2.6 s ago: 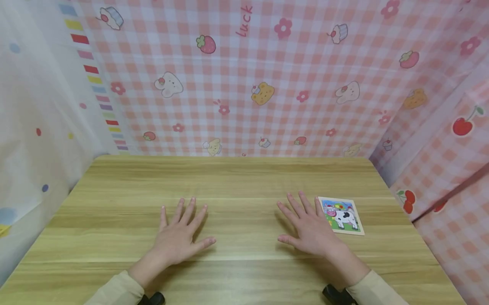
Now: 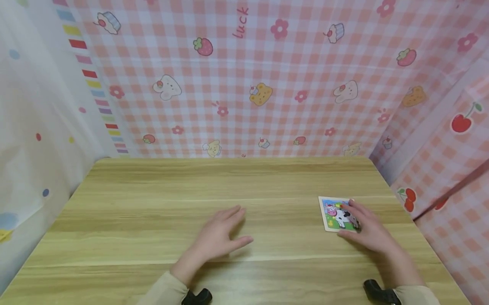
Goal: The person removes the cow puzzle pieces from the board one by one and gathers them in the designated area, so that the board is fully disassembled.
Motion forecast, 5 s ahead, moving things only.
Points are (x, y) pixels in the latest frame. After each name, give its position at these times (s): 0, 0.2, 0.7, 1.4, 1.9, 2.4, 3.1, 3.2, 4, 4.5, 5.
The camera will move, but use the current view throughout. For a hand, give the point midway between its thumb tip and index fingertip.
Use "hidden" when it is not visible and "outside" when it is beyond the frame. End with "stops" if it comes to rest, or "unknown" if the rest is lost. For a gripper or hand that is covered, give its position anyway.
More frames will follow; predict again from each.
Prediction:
wooden cow puzzle board: (340, 215) (338, 215) (319, 215) (280, 216) (265, 218) (256, 219) (252, 220) stops
blue puzzle piece with pink cow head: (329, 205) (327, 205) (309, 204) (269, 207) (255, 208) (246, 209) (242, 210) stops
blue puzzle piece with yellow patch: (338, 206) (336, 206) (319, 205) (279, 206) (264, 207) (256, 208) (252, 209) stops
blue puzzle piece with windmill: hidden hidden hidden (288, 204) (272, 205) (264, 207) (260, 208) (260, 208) (260, 208) (260, 208) hidden
left hand: (248, 220) (253, 219) (264, 218) (264, 221) (251, 223) (246, 226) (242, 225) stops
right hand: (335, 216) (333, 216) (316, 216) (279, 217) (265, 218) (256, 220) (252, 221) (252, 221) (252, 221) (252, 220) (252, 211)

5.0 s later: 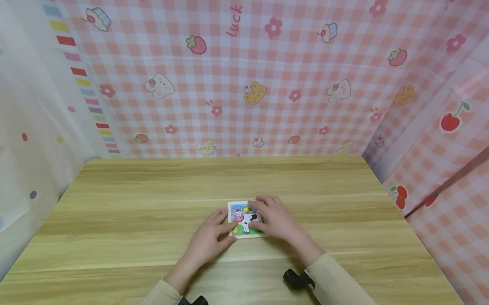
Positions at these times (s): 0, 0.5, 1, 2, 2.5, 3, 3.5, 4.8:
right hand: (246, 210) (242, 207) (236, 203) stops

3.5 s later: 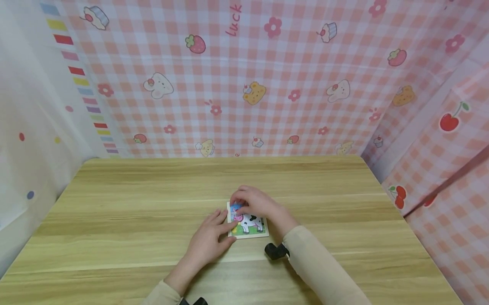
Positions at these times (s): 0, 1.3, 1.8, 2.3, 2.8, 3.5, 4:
blue puzzle piece with pink cow head: (236, 208) (236, 208) (241, 207) (264, 205) (280, 205) (303, 203) (302, 201)
right hand: (233, 207) (232, 204) (237, 201) (258, 200) (276, 199) (298, 197) (296, 194)

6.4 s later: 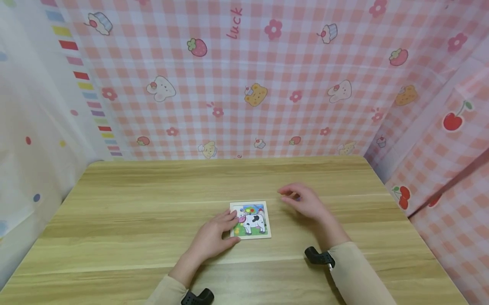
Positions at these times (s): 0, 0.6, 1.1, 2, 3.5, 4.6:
right hand: (278, 194) (257, 201) (247, 207) (241, 211) (241, 209) (243, 206)

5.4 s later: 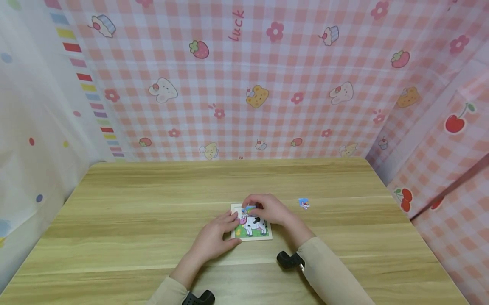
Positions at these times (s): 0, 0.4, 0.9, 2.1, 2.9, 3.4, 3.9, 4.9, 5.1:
blue puzzle piece with yellow patch: (250, 209) (251, 209) (264, 207) (297, 203) (317, 205) stops
right hand: (244, 207) (247, 206) (260, 204) (290, 201) (309, 201) (311, 198) (310, 197) (311, 195) (306, 194)

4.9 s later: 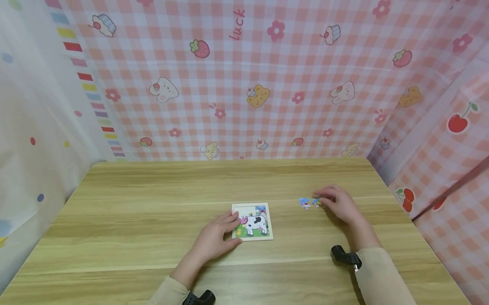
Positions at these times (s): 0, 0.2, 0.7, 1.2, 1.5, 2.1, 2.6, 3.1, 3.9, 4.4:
right hand: (312, 195) (307, 194) (285, 200) (269, 205) (264, 208) (259, 209) stops

